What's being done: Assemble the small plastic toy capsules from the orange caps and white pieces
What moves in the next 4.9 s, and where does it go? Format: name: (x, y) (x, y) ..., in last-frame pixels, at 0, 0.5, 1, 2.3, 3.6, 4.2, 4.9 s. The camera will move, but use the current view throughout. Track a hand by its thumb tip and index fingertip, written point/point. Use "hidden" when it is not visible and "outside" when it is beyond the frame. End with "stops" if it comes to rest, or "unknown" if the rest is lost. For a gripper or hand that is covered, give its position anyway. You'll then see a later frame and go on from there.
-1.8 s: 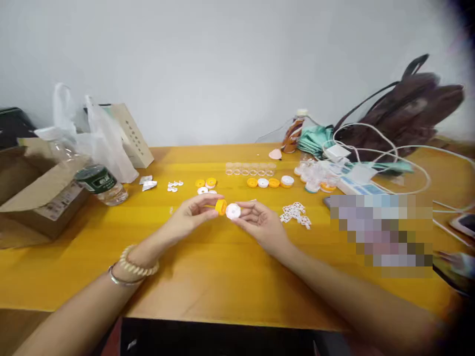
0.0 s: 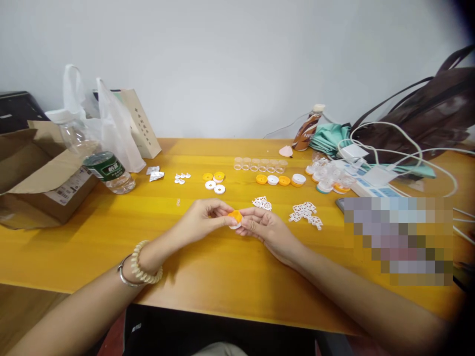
orange cap: (235, 218) (226, 228) (221, 229) (222, 234) stops
white plastic lattice frame: hidden hidden (292, 217) (256, 205) (241, 219) (240, 221) (241, 224)
white perforated plastic piece: hidden hidden hidden (238, 210) (236, 215) (236, 218) (237, 221)
left hand: (236, 219)/(235, 216) (230, 236)/(232, 229) (236, 234)/(233, 220) (235, 215)/(244, 203) (238, 221)/(239, 211) (239, 222)/(240, 213) (237, 219)/(239, 217)
right hand: (242, 220)/(238, 214) (238, 229)/(242, 225) (292, 222)/(284, 217) (258, 211)/(261, 203) (244, 227)/(251, 219) (244, 228)/(244, 218) (244, 231)/(239, 226)

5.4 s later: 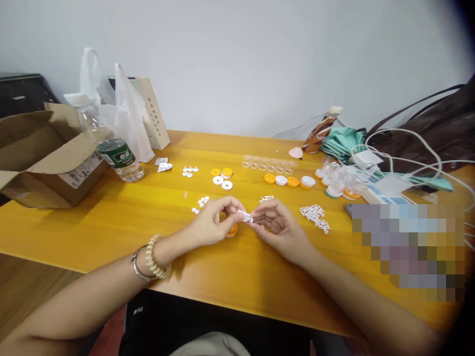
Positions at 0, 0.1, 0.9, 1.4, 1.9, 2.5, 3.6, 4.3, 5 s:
white plastic lattice frame: (249, 218) (249, 212) (264, 202) (260, 204) (256, 208) (254, 209) (251, 224) (250, 214) (236, 192)
white perforated plastic piece: (246, 217) (245, 210) (264, 201) (260, 203) (257, 207) (254, 208) (249, 223) (249, 213) (234, 191)
white perforated plastic piece: hidden hidden (254, 220) (247, 217) (236, 207) (237, 202) (249, 221) (249, 211) (234, 190)
left hand: (245, 214)/(243, 214) (243, 210)/(244, 210) (248, 218)/(253, 214) (246, 214)/(248, 217) (235, 213)/(241, 210) (237, 207)/(239, 199) (245, 225)/(258, 221) (251, 215)/(250, 214) (235, 193)/(234, 191)
right hand: (253, 225)/(258, 212) (256, 219)/(259, 207) (266, 208)/(265, 204) (263, 212)/(262, 209) (259, 215)/(260, 216) (258, 214)/(258, 216) (256, 225)/(254, 226) (255, 219)/(256, 222) (252, 218)/(251, 217)

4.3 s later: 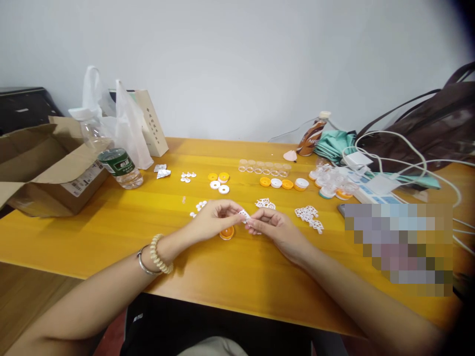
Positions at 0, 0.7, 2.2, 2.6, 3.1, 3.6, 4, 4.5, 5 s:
orange cap: (227, 232) (227, 232) (225, 232) (226, 232) (233, 208) (233, 207) (231, 209) (230, 214) (231, 214)
white plastic lattice frame: (245, 217) (230, 196) (225, 226) (226, 226) (233, 200) (231, 200) (230, 200) (228, 205) (229, 205)
white perforated plastic piece: (243, 216) (228, 195) hidden hidden hidden hidden hidden hidden hidden
white perforated plastic piece: (243, 214) (228, 194) hidden hidden hidden hidden hidden hidden hidden
clear plastic capsule cup: (243, 166) (243, 166) (243, 166) (243, 166) (243, 166) (242, 164) (216, 182) (221, 193) (227, 202)
left hand: (246, 218)/(245, 217) (229, 197)/(229, 195) (226, 228)/(227, 230) (227, 229)/(227, 230) (227, 167)/(230, 167) (245, 161)/(243, 158) (209, 177)/(210, 167) (220, 200)/(222, 184) (227, 210)/(229, 194)
right hand: (249, 221)/(250, 224) (246, 220)/(246, 220) (226, 237)/(231, 229) (225, 238)/(230, 232) (230, 217)/(234, 203) (230, 216)/(231, 205) (229, 216)/(229, 205) (227, 222)/(227, 211) (228, 222)/(226, 211)

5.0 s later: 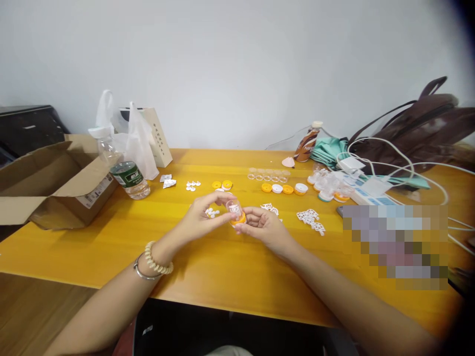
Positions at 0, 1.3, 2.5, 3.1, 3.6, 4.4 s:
left hand: (235, 216)/(236, 201) (233, 215)/(229, 207) (236, 211)/(228, 209) (233, 216)/(240, 200) (235, 214)/(233, 206) (234, 215)/(236, 207)

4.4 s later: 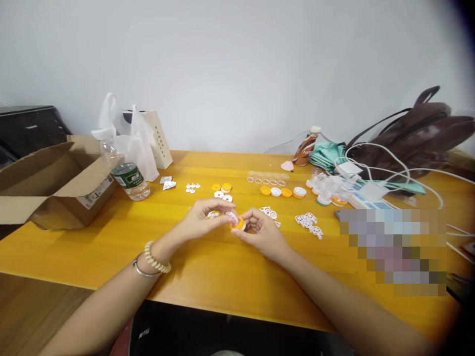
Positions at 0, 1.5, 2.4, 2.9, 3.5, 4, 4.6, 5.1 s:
left hand: (233, 217)/(236, 209) (239, 215)/(234, 208) (239, 215)/(230, 208) (232, 211)/(241, 203) (227, 211)/(233, 208) (232, 212)/(239, 207) (228, 216)/(238, 207) (236, 217)/(227, 214)
right hand: (232, 233)/(240, 222) (232, 229)/(242, 225) (233, 229)/(244, 224) (238, 227)/(238, 227) (236, 227)/(237, 225) (234, 226)/(239, 223) (238, 223)/(237, 221) (233, 230)/(238, 222)

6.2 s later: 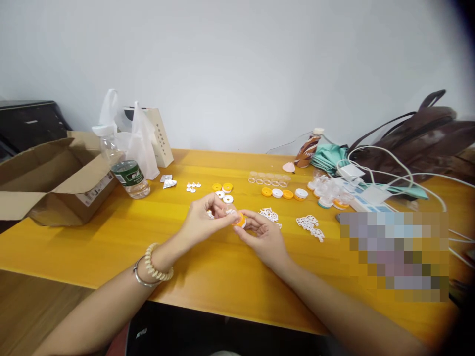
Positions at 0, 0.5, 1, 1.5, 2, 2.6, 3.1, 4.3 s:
left hand: (238, 216)/(225, 213) (237, 218)/(237, 209) (234, 215)/(238, 202) (233, 214)/(239, 202) (231, 216)/(242, 207) (230, 212)/(235, 197) (231, 215)/(241, 203) (234, 219)/(241, 202)
right hand: (235, 228)/(235, 215) (236, 228)/(237, 216) (236, 226)/(236, 214) (236, 226)/(236, 215) (235, 227)/(233, 219) (236, 226)/(236, 217) (236, 226)/(233, 219) (236, 229)/(233, 225)

